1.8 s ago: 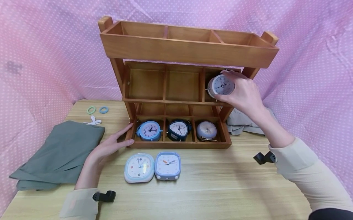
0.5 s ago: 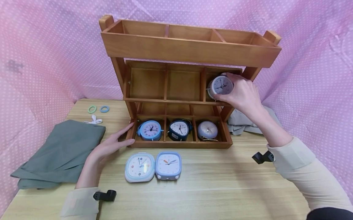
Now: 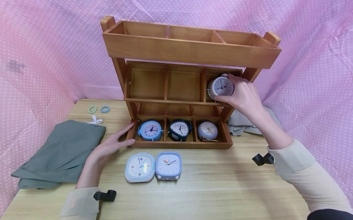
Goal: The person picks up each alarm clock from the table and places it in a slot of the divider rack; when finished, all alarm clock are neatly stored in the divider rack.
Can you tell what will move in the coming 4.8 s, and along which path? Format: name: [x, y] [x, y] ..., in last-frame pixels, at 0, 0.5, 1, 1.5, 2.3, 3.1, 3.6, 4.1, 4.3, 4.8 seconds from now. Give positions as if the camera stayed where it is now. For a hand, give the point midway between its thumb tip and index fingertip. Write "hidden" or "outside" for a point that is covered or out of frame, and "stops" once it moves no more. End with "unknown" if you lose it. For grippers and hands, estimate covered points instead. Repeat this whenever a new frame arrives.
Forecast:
periwinkle square alarm clock: [168, 166] [168, 166] [168, 166] [168, 166] [169, 166] [169, 165] [171, 157] [184, 121] [188, 107] [188, 87]
right hand: [219, 88] [223, 84] [203, 110] [165, 151] [165, 167] [167, 166] [170, 157] [184, 122] [187, 107] [189, 87]

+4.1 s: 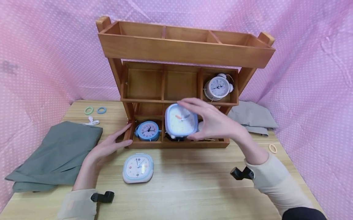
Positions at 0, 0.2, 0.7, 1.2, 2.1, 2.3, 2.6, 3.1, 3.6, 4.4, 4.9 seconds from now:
periwinkle square alarm clock: [181, 121] [185, 106] [185, 87] [184, 84] [181, 84] stops
right hand: [181, 122] [184, 107] [185, 87] [183, 83] [180, 85] [180, 85] [181, 85] [181, 85] [180, 86] [180, 85] [184, 93]

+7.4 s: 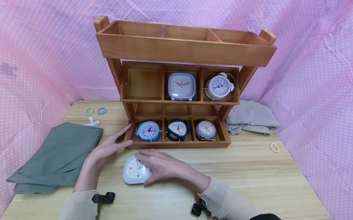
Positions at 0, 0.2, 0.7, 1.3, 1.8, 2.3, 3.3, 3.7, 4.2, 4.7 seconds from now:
pale blue rounded alarm clock: [138, 169] [138, 169] [139, 161] [144, 125] [146, 93] [143, 84] stops
right hand: [136, 171] [137, 171] [139, 163] [144, 128] [145, 97] [143, 86] [141, 86] unknown

